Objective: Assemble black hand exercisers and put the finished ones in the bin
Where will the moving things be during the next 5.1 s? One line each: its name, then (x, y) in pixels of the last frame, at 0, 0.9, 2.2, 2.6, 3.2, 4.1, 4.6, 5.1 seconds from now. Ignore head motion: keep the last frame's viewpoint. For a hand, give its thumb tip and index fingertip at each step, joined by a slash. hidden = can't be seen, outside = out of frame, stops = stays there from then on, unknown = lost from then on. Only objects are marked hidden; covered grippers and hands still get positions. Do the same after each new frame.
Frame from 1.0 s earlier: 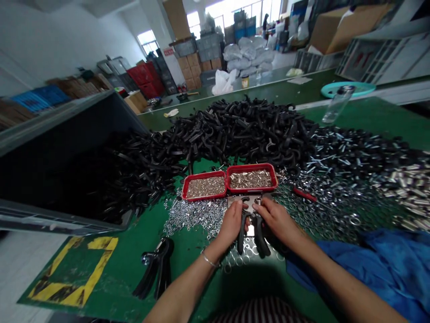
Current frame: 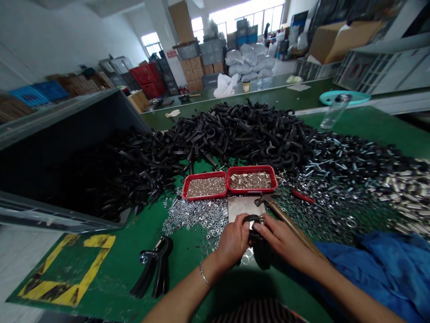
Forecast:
black hand exerciser: (253, 235) (246, 223) (250, 223) (250, 223) (249, 218) (247, 216) (247, 217) (240, 215)
black plastic exerciser handle: (243, 233) (236, 220) (242, 213) hidden hidden hidden hidden (233, 206)
wooden-handled claw hammer: (290, 227) (290, 227) (290, 227) (290, 227) (290, 227) (296, 230) (300, 224) (322, 254)
left hand: (248, 223)/(251, 220) (240, 179)/(240, 180) (247, 211)/(243, 213) (253, 218)/(249, 217) (250, 232)/(250, 215) (246, 226)/(248, 211) (246, 226)/(249, 211) (235, 215)/(231, 196)
right hand: (255, 225)/(259, 231) (250, 179)/(252, 180) (261, 203)/(264, 203) (257, 203)/(259, 204) (256, 203)/(256, 205) (278, 214)/(286, 214) (279, 218)/(284, 218) (308, 202)/(310, 201)

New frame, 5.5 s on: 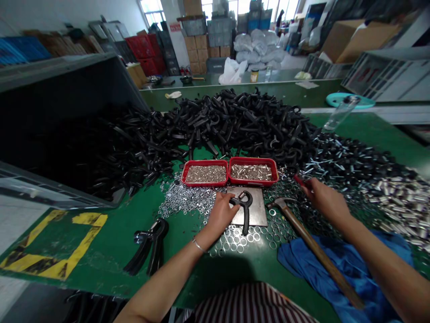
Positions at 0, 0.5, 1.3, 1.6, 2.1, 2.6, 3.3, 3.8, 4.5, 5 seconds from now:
black hand exerciser: (242, 208) (250, 207) (250, 209) (250, 208) (227, 200) (216, 209) (226, 213) (233, 215) (237, 212) (244, 208)
black plastic exerciser handle: (235, 202) (242, 205) (241, 204) (242, 208) (232, 213) (220, 219) (231, 224) (239, 228) (242, 227) (238, 212)
red-handled screwdriver: (302, 183) (265, 187) (253, 188) (278, 177) (296, 192) stops
left hand: (236, 206)/(234, 195) (245, 212)/(243, 198) (247, 212)/(243, 197) (249, 213)/(241, 199) (225, 200)/(223, 198) (219, 211)/(220, 212) (230, 217)/(232, 220) (238, 219)/(241, 223) (244, 213)/(244, 216) (230, 193)/(225, 192)
right hand: (302, 188)/(306, 187) (260, 187)/(262, 186) (249, 191)/(254, 192) (277, 181)/(271, 183) (267, 201)/(265, 202) unknown

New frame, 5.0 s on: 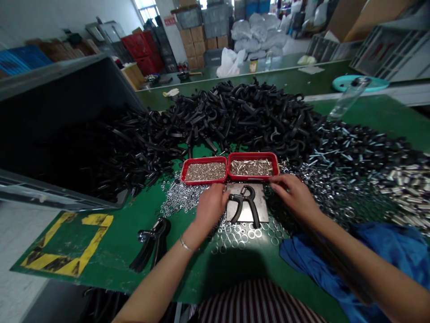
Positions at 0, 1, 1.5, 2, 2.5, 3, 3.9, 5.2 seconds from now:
wooden-handled claw hammer: (318, 239) (318, 239) (318, 239) (318, 239) (318, 239) (308, 227) (282, 218) (297, 231)
left hand: (229, 191)/(224, 189) (198, 170)/(200, 170) (201, 174)/(206, 171) (231, 196)/(232, 197) (243, 198)/(242, 199) (242, 202)/(244, 198) (200, 169)/(203, 168) (243, 186)/(244, 187)
right hand: (270, 184)/(267, 182) (226, 163)/(226, 165) (249, 196)/(250, 198) (246, 198)/(247, 199) (255, 203)/(250, 200) (296, 220)/(300, 218) (268, 207)/(273, 212) (280, 205)/(280, 213)

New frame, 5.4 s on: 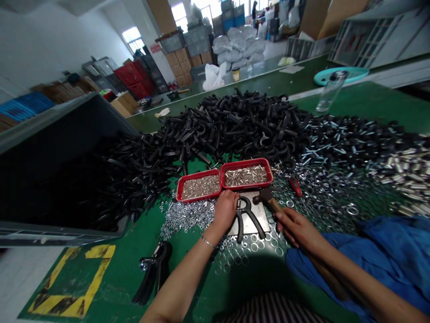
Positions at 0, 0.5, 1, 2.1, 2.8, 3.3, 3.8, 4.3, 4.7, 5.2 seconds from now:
black hand exerciser: (247, 217) (247, 220) (248, 215) (155, 263) stops
wooden-handled claw hammer: (300, 240) (288, 214) (272, 206) hidden (323, 248) stops
small metal spring assembly: hidden hidden hidden hidden hidden (397, 208) (312, 179) (245, 212) (242, 209) (247, 221)
left hand: (238, 197)/(240, 198) (240, 211)/(240, 204) (243, 219)/(243, 212) (169, 252)/(168, 245) (194, 240)/(194, 236) (207, 236)/(206, 229) (249, 226)/(254, 222) (246, 215)/(245, 214) (238, 220)/(238, 217) (247, 226)/(248, 222)
right hand: (276, 213)/(277, 219) (269, 207)/(267, 210) (251, 198)/(255, 199) unknown

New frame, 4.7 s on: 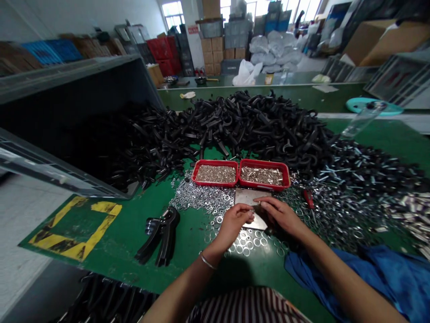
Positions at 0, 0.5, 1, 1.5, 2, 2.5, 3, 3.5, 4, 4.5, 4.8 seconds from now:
black plastic exerciser handle: hidden hidden hidden (165, 170) (171, 181) (237, 205) (264, 217) (246, 210) (249, 211) (258, 214) (261, 210)
small metal spring assembly: (258, 204) (263, 215) (274, 199) (273, 211) (278, 211) (280, 213) (277, 213) (241, 187) (242, 192) (253, 202) (254, 198)
left hand: (253, 212)/(251, 210) (264, 218)/(262, 216) (222, 190)/(225, 186) (169, 175)/(167, 169) (169, 184)/(175, 182) (238, 206)/(236, 190) (273, 225)/(266, 215) (250, 195)/(247, 198) (250, 195)/(251, 198) (259, 204)/(259, 206) (260, 201)/(261, 203)
right hand: (262, 205)/(259, 204) (267, 210)/(269, 217) (274, 202)/(270, 198) (273, 214)/(272, 208) (278, 212)/(278, 208) (280, 211)/(280, 209) (277, 214)/(276, 212) (314, 225)/(309, 223) (341, 218)/(342, 219) (266, 211)/(261, 213) (263, 216)/(260, 208)

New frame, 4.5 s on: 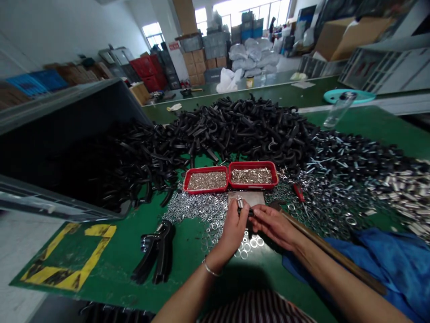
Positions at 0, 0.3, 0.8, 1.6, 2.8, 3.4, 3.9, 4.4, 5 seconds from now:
black plastic exerciser handle: (246, 215) (249, 211) (241, 211) (248, 215) (247, 215) (246, 218) (249, 205) (242, 209) (241, 205)
small metal spring assembly: (241, 204) (242, 200) (229, 192) (235, 197) (239, 197) (237, 203) (255, 205) (249, 210) (248, 206)
left hand: (246, 205)/(247, 207) (246, 202)/(248, 204) (238, 190)/(239, 195) (244, 196)/(244, 200) (244, 198)/(246, 199) (242, 203)/(243, 205) (258, 207)/(253, 203) (246, 231)/(249, 212) (242, 217)/(246, 203)
right hand: (253, 211)/(250, 213) (252, 216)/(249, 208) (333, 183)/(325, 180) (255, 207)/(253, 200) (249, 207)/(250, 222) (249, 214)/(249, 223) (268, 209)/(266, 205) (254, 228)/(250, 208) (260, 227)/(254, 205)

